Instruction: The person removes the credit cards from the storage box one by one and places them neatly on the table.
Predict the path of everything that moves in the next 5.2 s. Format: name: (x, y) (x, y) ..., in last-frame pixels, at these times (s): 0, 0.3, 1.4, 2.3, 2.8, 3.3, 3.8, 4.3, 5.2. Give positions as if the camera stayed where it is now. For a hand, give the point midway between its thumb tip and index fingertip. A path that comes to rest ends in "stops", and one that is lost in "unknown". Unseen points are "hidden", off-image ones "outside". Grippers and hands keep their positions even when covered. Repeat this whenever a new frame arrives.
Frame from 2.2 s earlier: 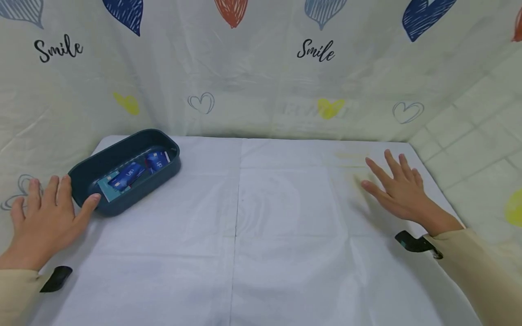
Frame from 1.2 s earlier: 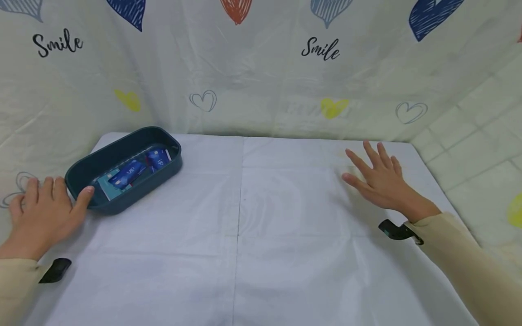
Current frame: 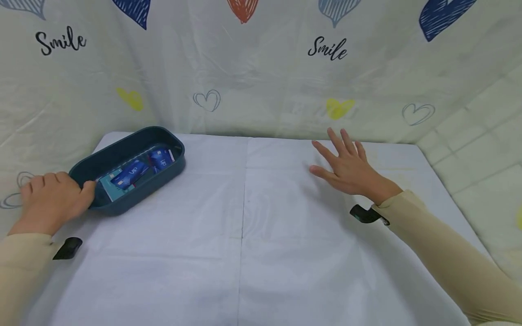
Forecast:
dark teal storage box: (127, 170) (128, 170) (139, 173) (147, 177) (147, 178) (148, 178) (150, 179) (152, 181) (165, 186)
left hand: (73, 184) (72, 189) (85, 179) (99, 172) (101, 172) (103, 172) (104, 175) (107, 174) (122, 179)

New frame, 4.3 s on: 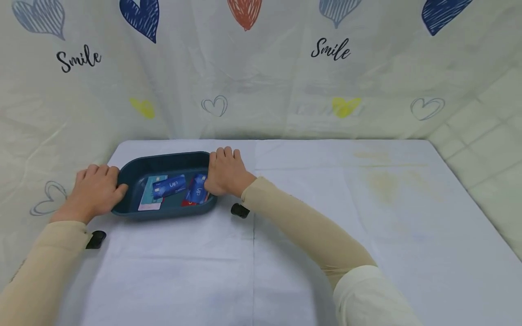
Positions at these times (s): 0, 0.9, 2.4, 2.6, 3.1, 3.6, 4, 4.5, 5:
dark teal storage box: (165, 186) (177, 189) (199, 198) (203, 198) (216, 201) (237, 205) (253, 206) (273, 210) (290, 219)
left hand: (124, 180) (137, 184) (159, 191) (162, 191) (176, 194) (195, 198) (209, 198) (226, 201) (241, 213)
right hand: (220, 171) (234, 176) (259, 186) (261, 187) (275, 192) (297, 195) (311, 198) (333, 203) (350, 211)

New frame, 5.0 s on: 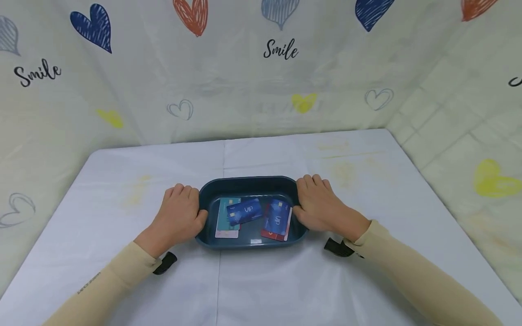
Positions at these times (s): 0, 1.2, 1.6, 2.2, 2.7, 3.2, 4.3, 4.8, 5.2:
dark teal storage box: (250, 212) (270, 218) stops
blue VIP credit card: (245, 211) (245, 211) (245, 211) (245, 211) (245, 211) (245, 211) (269, 216) stops
left hand: (202, 209) (220, 216) (220, 216) (225, 201) (247, 202) (271, 208) (273, 213) (273, 213) (273, 218)
right hand: (306, 200) (325, 202) stops

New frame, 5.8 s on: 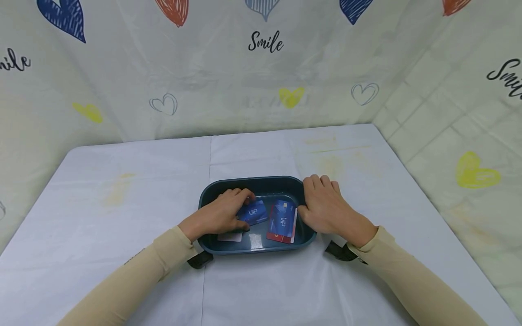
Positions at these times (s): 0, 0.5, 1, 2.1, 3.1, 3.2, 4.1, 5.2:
blue VIP credit card: (252, 214) (252, 217) (252, 216) (252, 221) (255, 220) (255, 220) (256, 211) (246, 200)
left hand: (259, 214) (260, 217) (260, 215) (257, 210) (259, 206) (259, 205) (258, 198) (247, 188)

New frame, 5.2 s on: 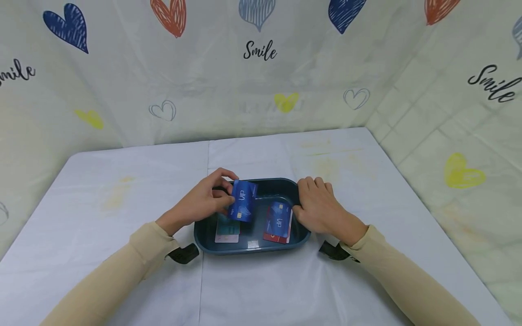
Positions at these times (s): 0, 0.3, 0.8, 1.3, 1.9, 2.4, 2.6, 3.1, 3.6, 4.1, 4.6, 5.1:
blue VIP credit card: (242, 201) (238, 200) (230, 197) (221, 196) (208, 199) (198, 199) (192, 197) (178, 193) (176, 196) (179, 203) stops
left hand: (243, 190) (238, 188) (227, 184) (220, 185) (206, 187) (196, 187) (190, 186) (177, 183) (176, 187) (179, 193) (180, 197) (180, 199)

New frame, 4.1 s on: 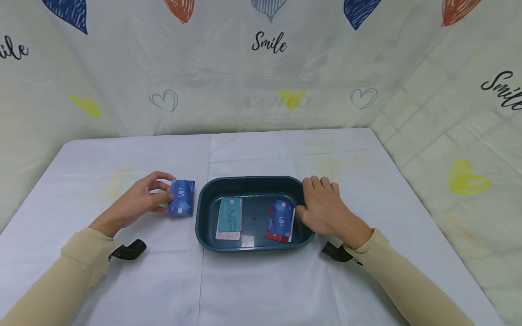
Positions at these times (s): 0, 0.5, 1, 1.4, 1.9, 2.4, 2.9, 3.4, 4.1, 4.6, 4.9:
left hand: (181, 188) (181, 192) (181, 194) (182, 195) (182, 196) (182, 196) (179, 196) (178, 189) (186, 183) (200, 187) (209, 189)

